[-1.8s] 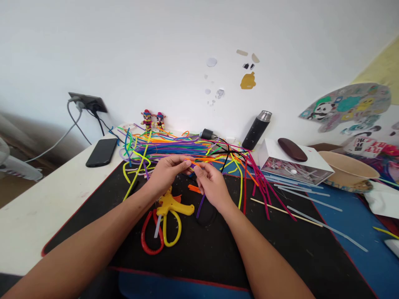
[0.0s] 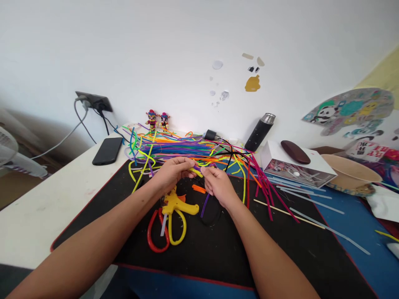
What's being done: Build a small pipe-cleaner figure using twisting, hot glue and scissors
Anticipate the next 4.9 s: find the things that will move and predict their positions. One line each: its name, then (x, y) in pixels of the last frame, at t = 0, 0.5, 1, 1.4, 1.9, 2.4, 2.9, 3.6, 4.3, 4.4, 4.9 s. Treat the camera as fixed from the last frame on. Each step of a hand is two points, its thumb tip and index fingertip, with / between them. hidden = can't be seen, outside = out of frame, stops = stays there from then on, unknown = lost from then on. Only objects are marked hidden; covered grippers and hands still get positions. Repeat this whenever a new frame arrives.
yellow and orange pipe-cleaner figure body: (197, 170) (196, 166) (198, 168) (200, 167) (197, 164) (197, 166) (197, 169) (197, 171) (208, 159) (207, 159) (201, 163)
left hand: (198, 164)/(195, 166) (196, 159)/(192, 163) (193, 153)/(197, 163) (199, 169)/(201, 162) (198, 165)/(197, 163) (198, 162)/(198, 160) (198, 161)/(194, 166) (199, 163)/(195, 166) (185, 150)/(180, 159) (184, 150)/(176, 160) (196, 161)/(195, 160)
right hand: (201, 166)/(208, 181) (205, 163)/(200, 165) (202, 164)/(203, 176) (206, 163)/(207, 178) (199, 168)/(199, 165) (198, 169)/(197, 171) (197, 170)/(196, 173) (196, 169)/(196, 175) (209, 160)/(211, 170) (209, 160)/(212, 172) (203, 164)/(203, 172)

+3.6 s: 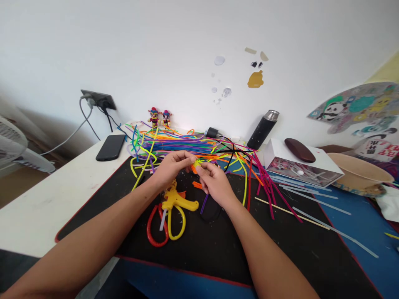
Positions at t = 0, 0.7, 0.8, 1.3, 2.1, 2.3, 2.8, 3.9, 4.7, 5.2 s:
yellow and orange pipe-cleaner figure body: (196, 167) (208, 155) (207, 156) (200, 160) (186, 152) (182, 148) (179, 146) (180, 147) (184, 151) (186, 153)
yellow hot glue gun: (175, 199) (175, 199) (175, 199) (175, 199) (175, 199) (175, 199) (174, 198) (222, 155) (211, 159) (211, 159)
left hand: (198, 159)/(195, 163) (185, 146)/(180, 155) (184, 146)/(176, 156) (195, 157)/(196, 156) (186, 148)/(187, 150) (180, 144)/(180, 147) (179, 142)/(177, 146) (179, 143)/(177, 148) (189, 153)/(185, 154) (189, 155)/(186, 153)
right hand: (195, 166)/(196, 171) (208, 156)/(211, 167) (208, 156)/(212, 168) (202, 161)/(203, 169) (199, 163)/(195, 168) (184, 180)/(186, 178) (177, 214)/(181, 196) (223, 152)/(215, 157) (206, 160)/(203, 179) (206, 159)/(203, 174)

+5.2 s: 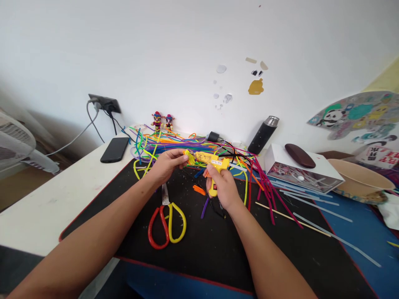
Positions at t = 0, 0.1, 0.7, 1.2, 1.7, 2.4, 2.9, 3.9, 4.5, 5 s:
left hand: (191, 159)/(188, 156) (191, 159)/(189, 156) (191, 158)/(190, 157) (192, 159)/(190, 157) (190, 155)/(186, 156) (187, 152)/(184, 154) (188, 154)/(184, 156) (188, 154)/(185, 155) (186, 151)/(184, 153) (185, 151)/(183, 153)

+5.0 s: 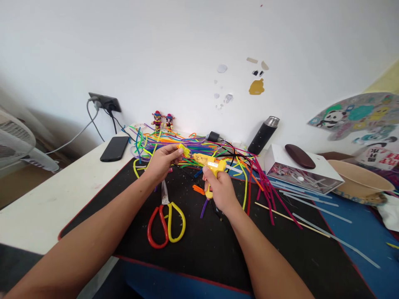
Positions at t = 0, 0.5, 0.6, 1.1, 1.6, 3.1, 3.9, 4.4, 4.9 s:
yellow hot glue gun: (210, 164) (210, 164) (210, 164) (210, 164) (211, 164) (209, 167) (180, 198) (174, 208) (174, 208)
left hand: (185, 151)/(183, 152) (187, 151)/(184, 153) (188, 152)/(184, 153) (185, 150)/(183, 152) (185, 150)/(182, 152) (178, 144)/(175, 150) (180, 145)/(176, 151) (182, 147)/(178, 154) (182, 148)/(180, 153)
right hand: (203, 165)/(204, 182) (202, 165)/(204, 184) (202, 165)/(204, 183) (202, 166)/(204, 184) (203, 165)/(206, 183) (200, 169)/(203, 184) (173, 206)/(187, 204) (186, 194)/(185, 193) (198, 189)/(198, 189)

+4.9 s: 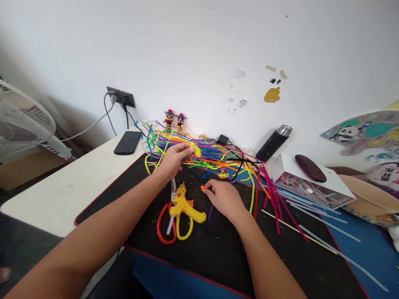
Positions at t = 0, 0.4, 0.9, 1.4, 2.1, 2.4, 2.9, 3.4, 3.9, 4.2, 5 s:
yellow and orange pipe-cleaner figure body: (196, 150) (199, 154) (207, 167) (212, 172) (211, 171) (209, 171) (206, 162) (203, 158) (204, 160) (206, 165) (210, 172)
folded orange pipe-cleaner piece: (203, 189) (200, 185) (216, 171) (213, 170) (212, 169) (210, 169) (207, 165) (204, 161) (205, 163) (207, 169) (214, 178)
short blue pipe-cleaner piece: (206, 175) (206, 175) (206, 175) (206, 175) (206, 175) (206, 175) (206, 175) (205, 176) (208, 176) (217, 169) (214, 169)
left hand: (197, 148)/(193, 153) (202, 154)/(198, 155) (211, 169)/(208, 166) (216, 175)/(211, 171) (218, 176)/(214, 173) (218, 174)/(215, 175) (209, 159)/(207, 161) (205, 153)/(203, 157) (205, 155)/(203, 157) (209, 161)/(207, 163) (218, 171)/(214, 171)
right hand: (206, 190)/(205, 191) (202, 186)/(204, 189) (217, 169)/(217, 172) (215, 171)/(217, 174) (214, 173)/(216, 177) (212, 175)/(214, 180) (220, 168)/(218, 173) (210, 177)/(206, 172) (210, 178)/(208, 179) (219, 168)/(219, 170) (217, 170)/(217, 173)

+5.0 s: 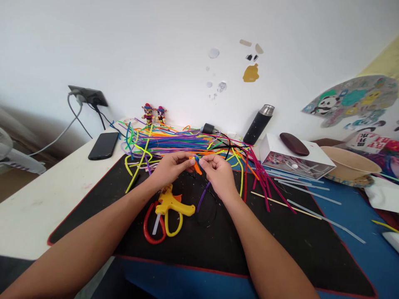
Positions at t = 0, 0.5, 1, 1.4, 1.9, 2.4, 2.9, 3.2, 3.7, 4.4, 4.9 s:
yellow and orange pipe-cleaner figure body: (194, 164) (194, 165) (195, 164) (194, 162) (195, 163) (195, 163) (196, 162) (196, 160) (189, 153) (191, 156) (191, 146)
folded orange pipe-cleaner piece: (198, 169) (198, 170) (198, 166) (196, 163) (195, 164) (196, 164) (198, 163) (197, 160) (191, 154) (193, 157) (192, 147)
short blue pipe-cleaner piece: (197, 159) (198, 160) (198, 160) (198, 157) (199, 157) (196, 157) (196, 157) (196, 154) (190, 148) (193, 150) (190, 140)
left hand: (199, 161)/(198, 162) (201, 164)/(199, 163) (198, 159)/(195, 156) (196, 156)/(194, 153) (197, 158)/(193, 156) (195, 158)/(191, 156) (196, 158)/(192, 158) (196, 155)/(190, 156) (189, 149)/(183, 150) (188, 150)/(185, 150) (187, 143)/(184, 139)
right hand: (200, 160)/(202, 163) (201, 160)/(202, 163) (203, 156)/(202, 161) (195, 161)/(193, 153) (196, 159)/(191, 159) (191, 167)/(195, 152) (195, 164)/(192, 156) (192, 163)/(192, 152) (200, 154)/(197, 151) (211, 148)/(191, 155) (224, 144)/(192, 151)

